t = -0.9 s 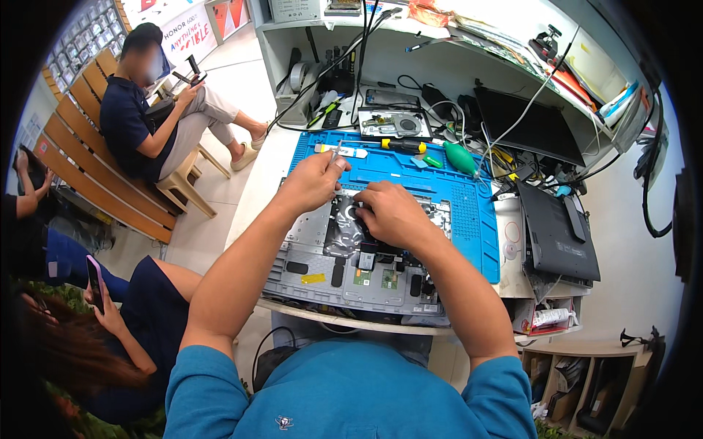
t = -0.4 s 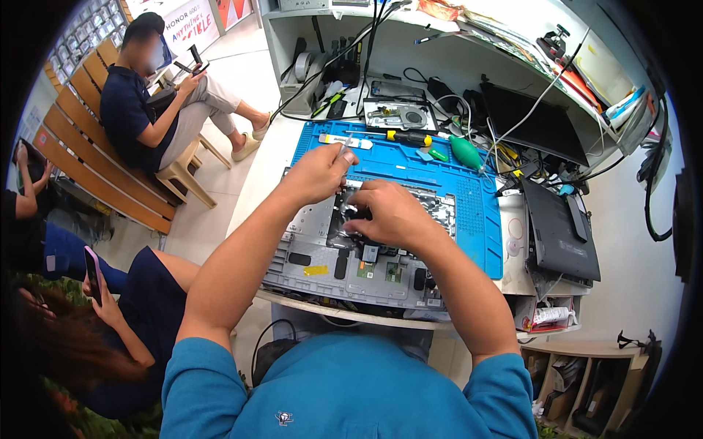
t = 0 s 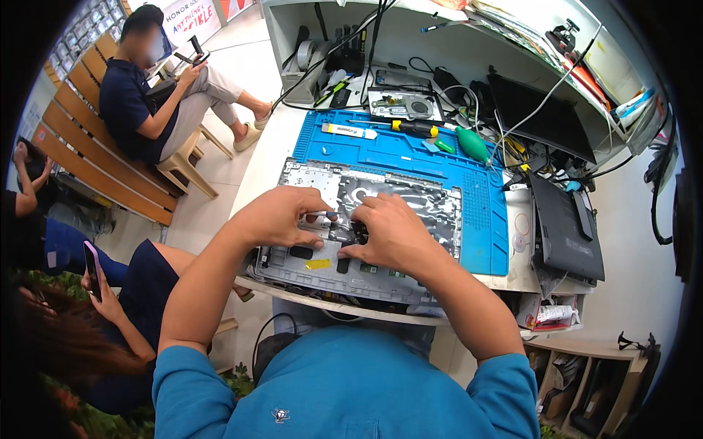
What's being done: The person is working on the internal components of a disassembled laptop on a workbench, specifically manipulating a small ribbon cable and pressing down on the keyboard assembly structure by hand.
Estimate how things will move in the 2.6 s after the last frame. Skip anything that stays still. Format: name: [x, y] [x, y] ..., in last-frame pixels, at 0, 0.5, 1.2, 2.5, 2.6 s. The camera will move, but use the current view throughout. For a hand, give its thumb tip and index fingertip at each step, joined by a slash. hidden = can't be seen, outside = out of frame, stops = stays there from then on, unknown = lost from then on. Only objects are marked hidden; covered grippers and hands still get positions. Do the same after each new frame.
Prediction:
thin metal tweezers: [317, 214] [329, 224] [326, 209] [342, 197] [342, 197]
glossy black keyboard backing film: [398, 201] [398, 201] [398, 209] [425, 205] [425, 205]
left hand: [320, 246]/[332, 218] [320, 232]/[331, 222] [327, 218]/[339, 208] [335, 204]/[345, 195] [335, 204]/[346, 195]
right hand: [345, 257]/[359, 223] [351, 254]/[365, 218] [352, 229]/[359, 230] [357, 214]/[366, 211] [357, 215]/[367, 211]

